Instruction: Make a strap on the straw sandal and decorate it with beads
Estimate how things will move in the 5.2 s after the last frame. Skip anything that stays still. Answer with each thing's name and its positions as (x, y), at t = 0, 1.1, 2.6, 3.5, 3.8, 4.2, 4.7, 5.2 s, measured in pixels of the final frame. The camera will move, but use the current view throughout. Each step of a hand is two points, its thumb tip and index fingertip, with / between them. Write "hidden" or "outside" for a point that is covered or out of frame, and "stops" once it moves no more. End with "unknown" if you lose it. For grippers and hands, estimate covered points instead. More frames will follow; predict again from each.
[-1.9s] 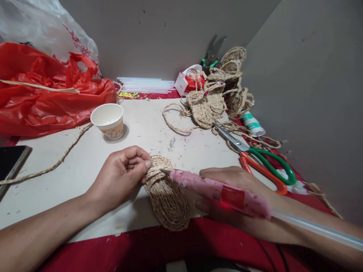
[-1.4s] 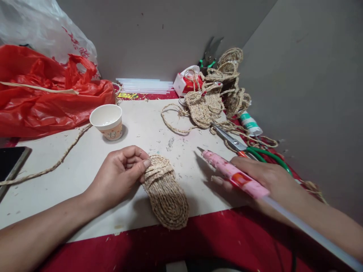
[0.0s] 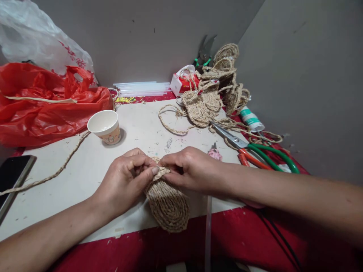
left hand: (157, 168)/(158, 176) (156, 170)/(156, 168) (157, 182)/(157, 168) (156, 184)/(156, 169) (156, 184)/(156, 168) (157, 185)/(157, 169) (156, 184)/(150, 164) (157, 174)/(151, 173)
right hand: (167, 175)/(164, 178) (168, 175)/(159, 166) (161, 174)/(165, 177) (174, 179)/(169, 174) (170, 181)/(166, 183) (169, 181)/(167, 182) (163, 180)/(158, 165) (162, 174)/(162, 173)

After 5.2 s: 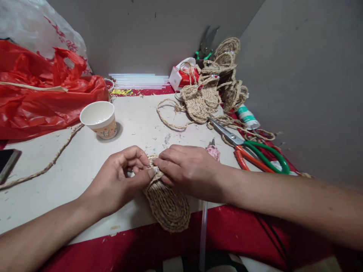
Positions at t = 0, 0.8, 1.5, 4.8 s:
left hand: (155, 170)/(149, 170) (152, 171)/(154, 178) (135, 152)/(132, 158) (143, 178)/(142, 176)
right hand: (160, 171)/(160, 169) (164, 170)/(161, 171) (177, 173)/(171, 157) unknown

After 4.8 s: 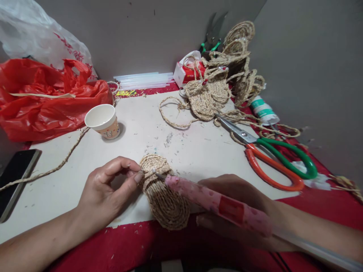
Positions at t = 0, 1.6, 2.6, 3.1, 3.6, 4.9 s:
pink hot glue gun: hidden (245, 195) hidden hidden (237, 191) (211, 174)
left hand: (140, 176)/(139, 175) (152, 181)/(160, 181) (152, 179)/(163, 180) (150, 179)/(153, 178) (148, 164)/(151, 151) (161, 184)/(159, 158)

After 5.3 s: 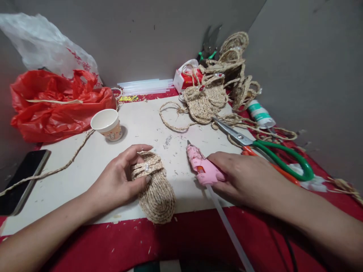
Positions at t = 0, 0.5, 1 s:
left hand: (148, 177)/(152, 152) (100, 181)/(103, 165) (94, 195)/(88, 213)

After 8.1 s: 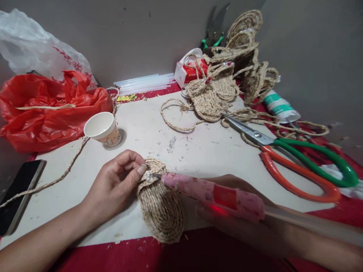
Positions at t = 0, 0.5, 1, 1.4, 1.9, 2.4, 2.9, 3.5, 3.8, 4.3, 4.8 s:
pink hot glue gun: (214, 194) (215, 182) (210, 162) (205, 142) stops
woven straw sandal: (160, 202) (158, 202) (154, 209) (154, 209) (154, 209) (154, 209) (154, 209) (155, 204) stops
small pearly bead: hidden hidden (135, 176) (140, 183) (140, 185) (146, 187) (163, 174) (155, 174) stops
left hand: (147, 167)/(145, 172) (140, 163)/(139, 165) (132, 180)/(133, 187) (138, 184)/(139, 188) (138, 180)/(136, 200) (144, 187)/(140, 212) (131, 169)/(130, 177) (151, 187)/(148, 155) (151, 188)/(149, 157) (150, 190)/(149, 159) (151, 188)/(150, 160)
right hand: (195, 210)/(204, 220) (211, 192)/(224, 198) unknown

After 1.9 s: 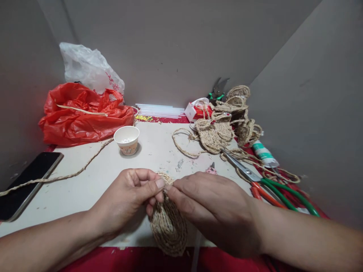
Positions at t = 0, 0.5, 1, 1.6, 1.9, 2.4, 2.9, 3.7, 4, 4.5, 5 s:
woven straw sandal: (168, 216) (168, 216) (168, 216) (170, 210) (170, 210) (169, 210) (169, 210) (168, 210) (168, 209) (168, 211) (168, 212)
small pearly bead: (167, 187) (170, 190) (180, 185) (170, 184) stops
left hand: (171, 181)/(164, 198) (173, 188)/(166, 208) (162, 172)/(157, 180) (168, 194)/(166, 167) (170, 194)/(167, 168) (168, 196)/(167, 170) (170, 194)/(168, 171) (170, 195)/(168, 172) (169, 195)/(168, 171) (166, 198)/(168, 173) (159, 197)/(163, 193)
right hand: (185, 204)/(174, 204) (189, 207)/(175, 207) (185, 187)/(184, 191) (172, 185)/(172, 188) (172, 185)/(171, 188) (172, 183)/(171, 188) (173, 185)/(171, 190) (175, 184)/(175, 194) (179, 187)/(175, 180) (172, 186)/(170, 192) (171, 187)/(173, 194)

